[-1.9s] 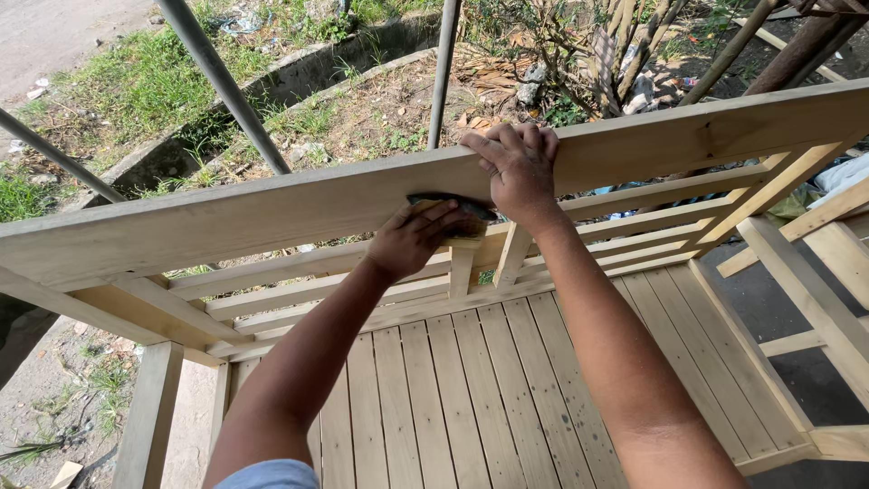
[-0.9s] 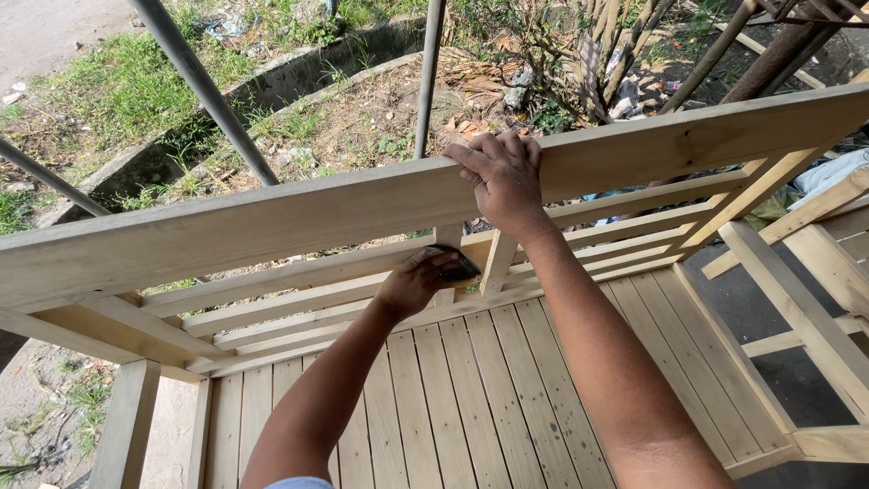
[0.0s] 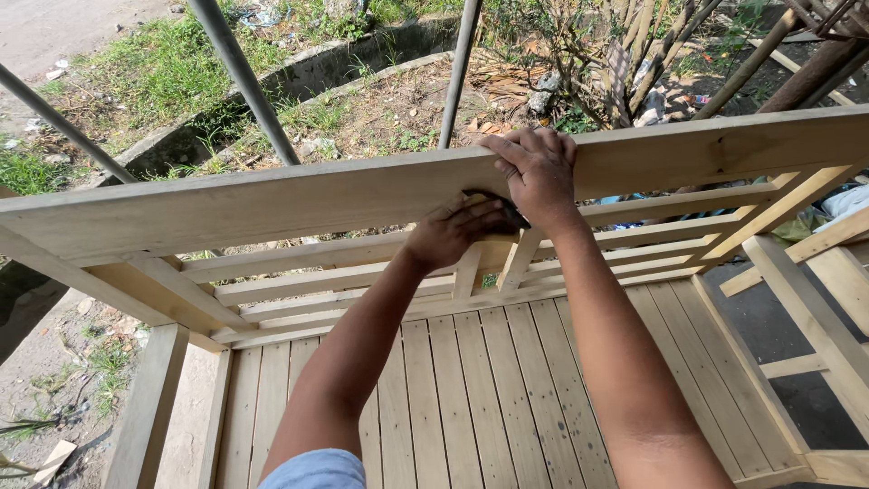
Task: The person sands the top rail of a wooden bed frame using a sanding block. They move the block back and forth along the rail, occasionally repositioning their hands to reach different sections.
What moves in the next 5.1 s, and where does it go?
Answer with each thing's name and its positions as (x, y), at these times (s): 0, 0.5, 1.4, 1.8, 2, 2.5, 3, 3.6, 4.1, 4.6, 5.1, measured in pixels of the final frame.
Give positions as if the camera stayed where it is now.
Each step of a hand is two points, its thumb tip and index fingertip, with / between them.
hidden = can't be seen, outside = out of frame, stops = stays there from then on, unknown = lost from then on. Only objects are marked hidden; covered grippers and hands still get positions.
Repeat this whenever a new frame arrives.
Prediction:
folded black and yellow sandpaper: (494, 215) (450, 195) (435, 145) (527, 144) (577, 163) (583, 162) (593, 230) (634, 227) (484, 277) (419, 387) (245, 401)
left hand: (471, 236)/(489, 222) (434, 223)/(450, 200) (466, 170)/(467, 143) (554, 161)/(547, 132) (566, 185)/(593, 167) (596, 185)/(610, 159) (583, 244)/(600, 225) (620, 238)/(642, 219) (492, 304)/(488, 277) (418, 407)/(411, 395) (252, 422)/(238, 401)
right hand: (498, 162)/(484, 146) (495, 156)/(478, 139) (653, 134)/(639, 115) (670, 141)/(648, 118) (690, 147)/(662, 117) (691, 167)/(681, 135) (705, 229)/(702, 186) (711, 235)/(695, 191) (699, 223)/(696, 181) (573, 257)/(589, 224) (361, 350)/(350, 340)

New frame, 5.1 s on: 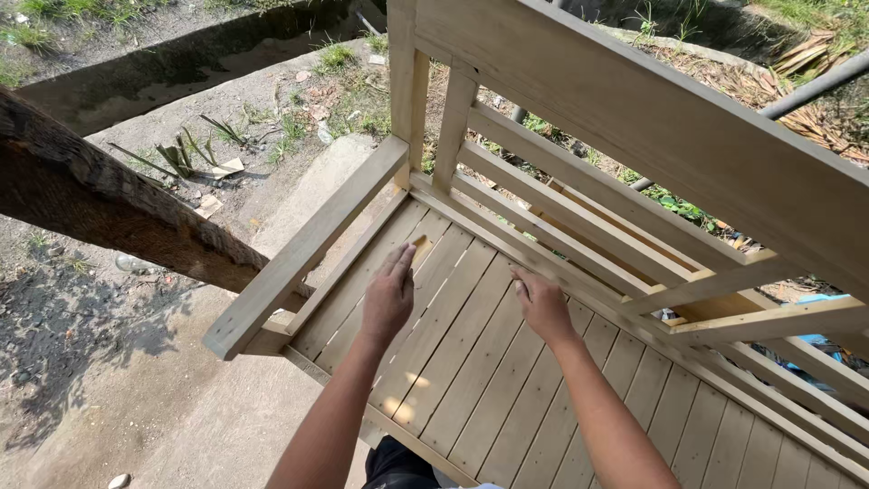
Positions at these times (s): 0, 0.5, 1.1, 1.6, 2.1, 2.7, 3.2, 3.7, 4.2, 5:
folded black and yellow sandpaper: (417, 249) (380, 146) (421, 207) (438, 123) (429, 113) (430, 138) (435, 124) (434, 128) (430, 150) (436, 130)
left hand: (410, 269)/(413, 245) (409, 170)/(412, 149) (410, 180)/(410, 181) (400, 23)/(422, 38) (394, 50)/(419, 56) (394, 111)/(413, 124) (394, 121)/(406, 114) (397, 123)/(409, 119) (398, 117)/(406, 109) (398, 124)/(405, 115)
right hand: (518, 283)/(513, 268) (452, 217)/(462, 181) (436, 199)/(419, 190) (439, 101)/(435, 96) (442, 87)/(434, 85) (432, 127)/(422, 126) (435, 119)/(427, 115) (432, 127)/(422, 120) (434, 139)/(417, 141) (440, 126)/(426, 119)

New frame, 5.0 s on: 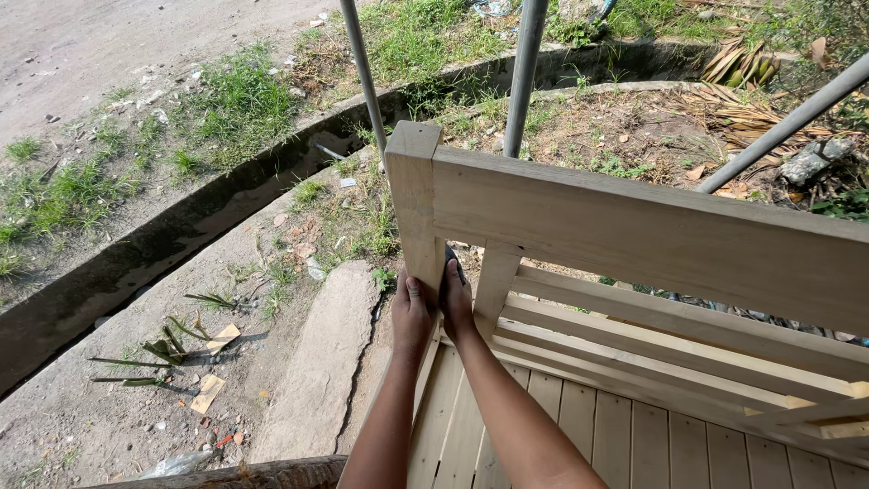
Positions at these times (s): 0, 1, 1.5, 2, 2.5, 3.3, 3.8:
folded black and yellow sandpaper: (451, 266) (446, 285) (445, 267) (440, 265) (438, 297) (438, 268) (439, 270)
right hand: (455, 263)/(436, 258) (448, 282)/(437, 272) (438, 274)/(425, 271) (430, 276)/(428, 256) (427, 287)/(424, 258) stops

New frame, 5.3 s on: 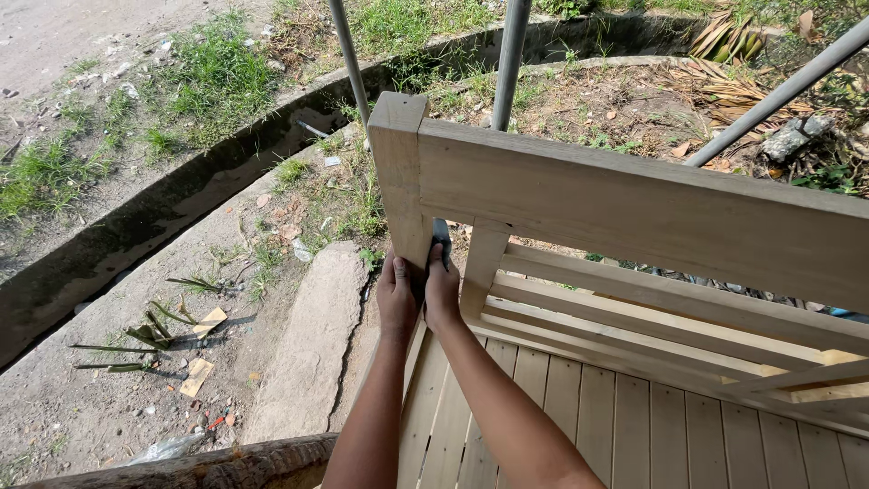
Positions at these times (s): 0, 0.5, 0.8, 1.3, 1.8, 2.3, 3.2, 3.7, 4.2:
folded black and yellow sandpaper: (440, 244) (444, 264) (440, 281) (440, 300) (438, 281) (440, 254) (420, 224) (423, 245) (406, 272)
left hand: (399, 258)/(400, 242) (400, 259)/(403, 243) (402, 257)/(407, 241) (404, 255)/(405, 238) (399, 253)/(402, 238) (379, 296)/(385, 287) (384, 301)/(390, 289) (385, 293)/(391, 285) (330, 299)/(359, 277)
right hand: (441, 252)/(425, 252) (443, 269)/(425, 264) (443, 289)/(427, 282) (440, 299)/(427, 293) (433, 280)/(425, 281) (421, 253)/(429, 248) (380, 242)/(400, 218) (395, 253)/(416, 226) (403, 281)/(393, 275)

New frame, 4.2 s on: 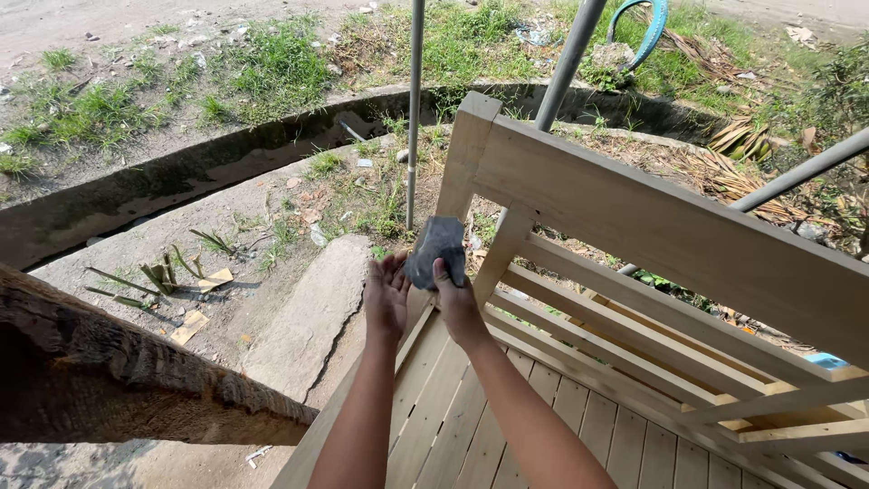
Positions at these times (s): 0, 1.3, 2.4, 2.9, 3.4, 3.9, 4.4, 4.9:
folded black and yellow sandpaper: (437, 253) (441, 201) (443, 171) (454, 158) (454, 139) (450, 170) (451, 128) (438, 186)
left hand: (367, 262)/(392, 252) (468, 191)/(463, 167) (466, 183)/(463, 155) (478, 171)/(472, 141) (477, 176)/(479, 148) (475, 181)/(475, 156) (473, 178)/(475, 151) (453, 169)/(457, 152)
right hand: (435, 258)/(424, 255) (523, 156)/(524, 125) (527, 157)/(527, 125) (532, 159)/(526, 124) (531, 160)/(526, 124) (534, 160)/(529, 123) (531, 160)/(528, 124) (523, 155)/(525, 123)

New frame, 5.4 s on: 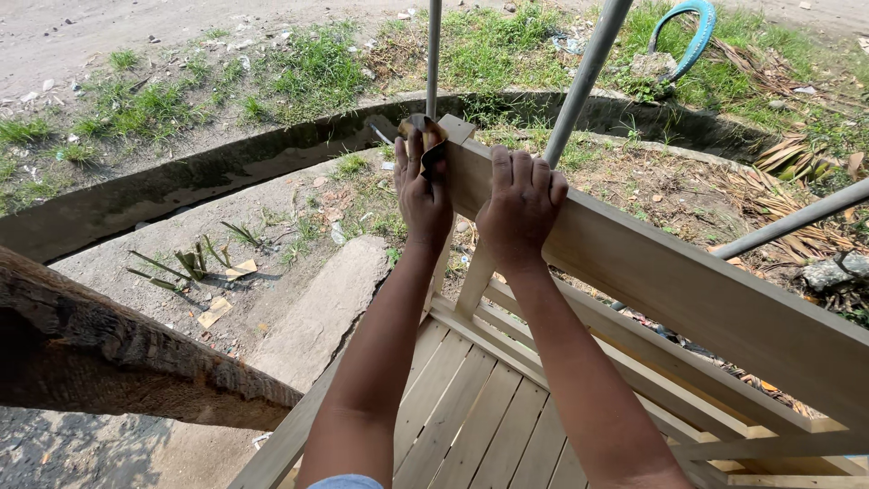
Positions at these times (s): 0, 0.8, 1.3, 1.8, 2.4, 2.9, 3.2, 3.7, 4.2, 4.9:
folded black and yellow sandpaper: (425, 143) (432, 148) (424, 217) (416, 240) (441, 196) (420, 254) (409, 249) (416, 255) (403, 250) (397, 263)
left hand: (440, 171)/(438, 144) (448, 185)/(450, 158) (440, 202)/(439, 178) (431, 231)/(420, 219) (449, 223)/(450, 213) (422, 244)/(448, 258) (413, 249)/(437, 258) (418, 247)/(442, 258) (418, 254)/(439, 252) (403, 270)/(407, 276)

